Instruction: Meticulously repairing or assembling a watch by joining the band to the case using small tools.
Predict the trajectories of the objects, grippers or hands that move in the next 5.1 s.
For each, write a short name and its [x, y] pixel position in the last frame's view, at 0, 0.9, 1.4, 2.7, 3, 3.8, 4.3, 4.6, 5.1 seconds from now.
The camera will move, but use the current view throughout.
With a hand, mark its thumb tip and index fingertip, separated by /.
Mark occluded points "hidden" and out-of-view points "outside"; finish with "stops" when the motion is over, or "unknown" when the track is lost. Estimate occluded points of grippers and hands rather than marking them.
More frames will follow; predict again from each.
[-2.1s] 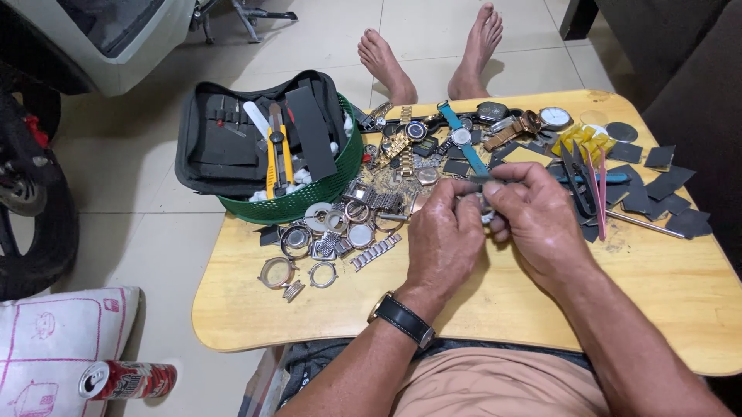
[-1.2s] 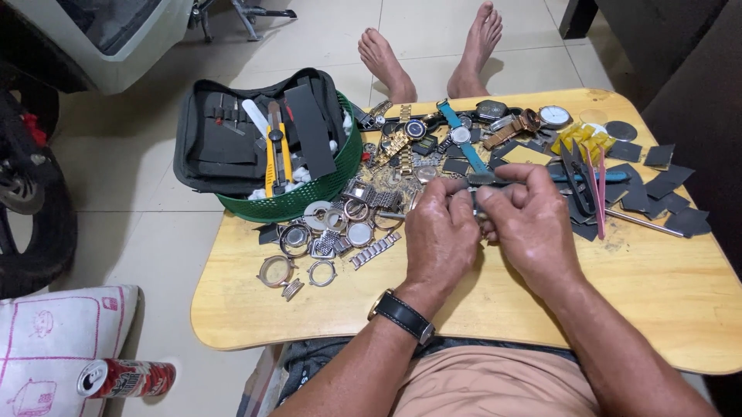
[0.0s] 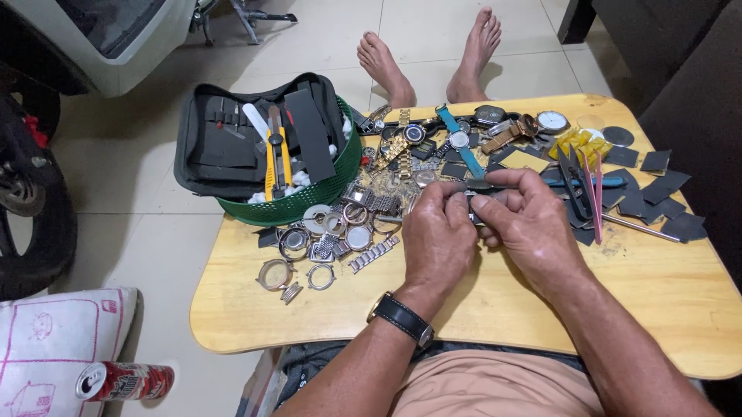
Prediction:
metal wristwatch with band: [473, 208] [471, 203] [487, 213] [476, 205] [481, 208] [477, 211] [486, 209] stops
left hand: [459, 200]/[466, 193] [455, 201]/[466, 191] [465, 203]/[477, 196] [457, 196]/[467, 188] [462, 198]/[472, 192] [461, 202]/[473, 198] [470, 197]/[481, 195] [479, 198]/[489, 196] [471, 195]/[481, 192]
right hand: [476, 200]/[490, 179] [473, 204]/[488, 183] [483, 181]/[495, 174] [482, 189]/[496, 174] [492, 183]/[503, 175] [477, 203]/[490, 184] [493, 185]/[502, 174] [494, 180]/[499, 174] [495, 179]/[505, 173]

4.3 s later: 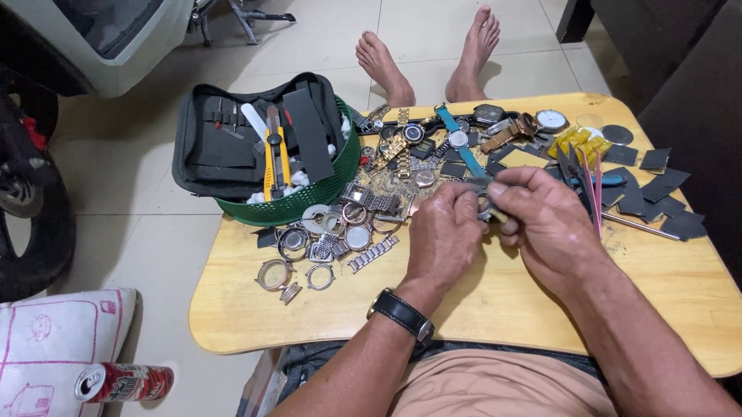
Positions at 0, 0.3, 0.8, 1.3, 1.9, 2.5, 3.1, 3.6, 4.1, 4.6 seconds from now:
left hand: [469, 196]/[481, 195] [479, 197]/[489, 195] [471, 194]/[480, 191] [480, 196]/[491, 192] [475, 196]/[483, 190] [466, 197]/[478, 194] [466, 196]/[474, 193] [461, 191]/[466, 186] [463, 191]/[472, 190] [471, 196]/[474, 193]
right hand: [492, 184]/[502, 173] [493, 179]/[499, 174] [495, 178]/[504, 172] [504, 175]/[509, 169] [496, 165]/[507, 168] [486, 185]/[495, 172] [490, 187]/[504, 170] [490, 179]/[503, 167] [491, 182]/[502, 169] [500, 178]/[510, 170]

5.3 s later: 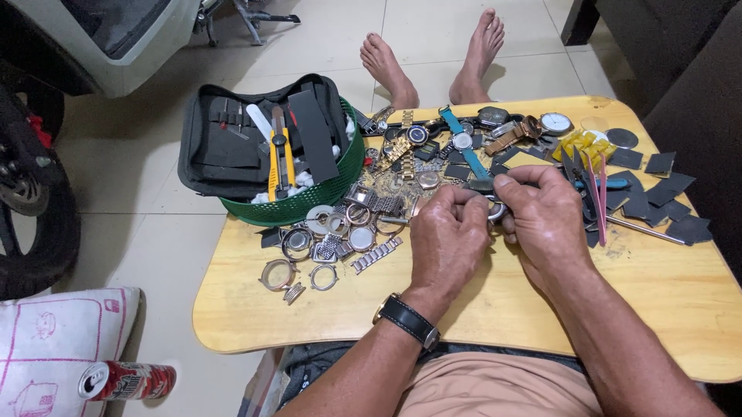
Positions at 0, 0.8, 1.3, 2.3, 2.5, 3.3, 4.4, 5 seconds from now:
right hand: [505, 176]/[513, 172] [494, 189]/[505, 173] [506, 176]/[512, 169] [486, 191]/[500, 175] [496, 177]/[506, 168] [492, 189]/[499, 177] [495, 189]/[507, 176] [497, 181]/[500, 177]

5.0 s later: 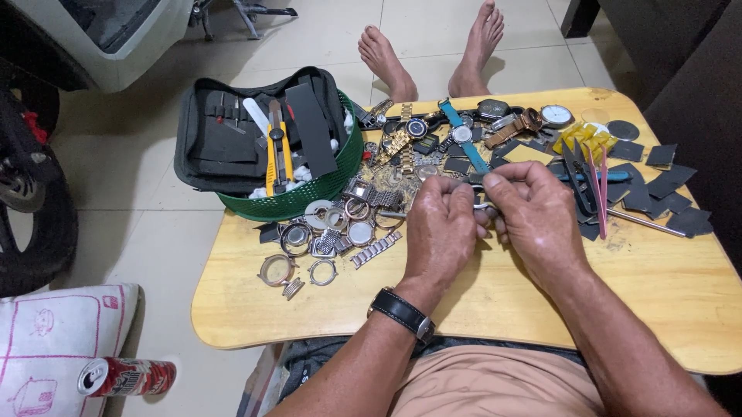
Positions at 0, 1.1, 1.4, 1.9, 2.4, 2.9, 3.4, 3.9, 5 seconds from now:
metal wristwatch with band: [481, 200] [486, 206] [489, 208] [491, 211] [494, 212] [487, 211] [495, 212] [490, 204] [489, 204]
left hand: [464, 189]/[470, 191] [469, 198]/[479, 195] stops
right hand: [495, 179]/[497, 175] [495, 183]/[502, 176] [490, 181]/[499, 174] [491, 188]/[503, 180] [490, 184]/[499, 177] [491, 198]/[500, 182] [487, 180]/[498, 177] [499, 183]/[506, 171] [500, 189]/[509, 173]

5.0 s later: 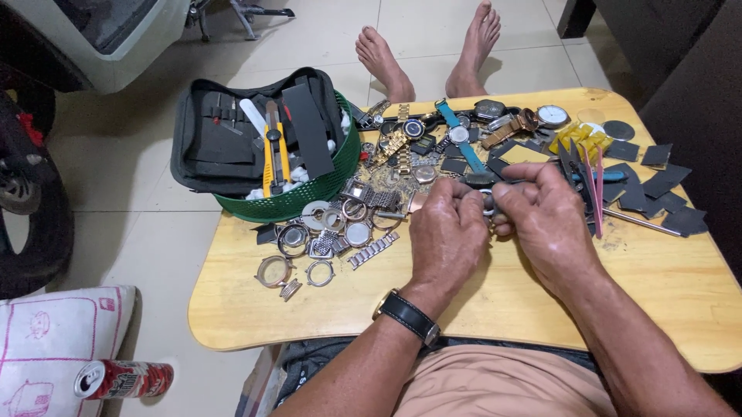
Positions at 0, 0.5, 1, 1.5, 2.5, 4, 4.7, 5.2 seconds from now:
metal wristwatch with band: [488, 204] [489, 207] [502, 210] [487, 207] [490, 209] [495, 210] [488, 212] [490, 213]
left hand: [473, 197]/[477, 201] [475, 200]/[482, 202] [486, 208]/[485, 210] [471, 203]/[477, 199] [479, 203]/[486, 199] [478, 204]/[487, 198] [470, 200]/[484, 196] [468, 195]/[462, 176]
right hand: [499, 189]/[508, 173] [497, 190]/[509, 178] [514, 178]/[520, 172] [493, 194]/[504, 182] [500, 190]/[510, 179] [503, 179]/[510, 173] [491, 191]/[490, 186] [488, 192]/[496, 176]

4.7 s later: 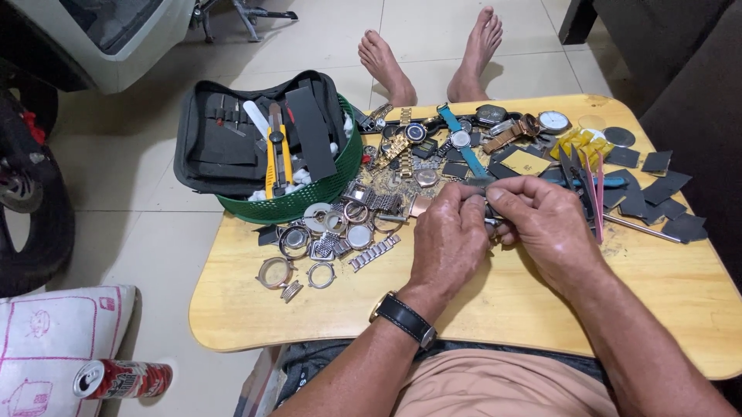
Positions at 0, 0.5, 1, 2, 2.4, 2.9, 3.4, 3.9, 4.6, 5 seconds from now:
left hand: [472, 202]/[486, 198] [470, 198]/[464, 178] [471, 198]/[465, 177] [483, 201]/[488, 186] [485, 212]/[498, 206] [472, 205]/[482, 206] [488, 210]/[498, 205] [481, 206]/[492, 206] [479, 207]/[482, 207] [466, 200]/[476, 200]
right hand: [493, 193]/[492, 188] [490, 195]/[498, 178] [491, 192]/[498, 178] [489, 182]/[499, 173] [496, 181]/[506, 173] [492, 199]/[501, 187] [506, 182]/[515, 174] [499, 189]/[508, 178] [490, 194]/[500, 181] [487, 196]/[498, 182]

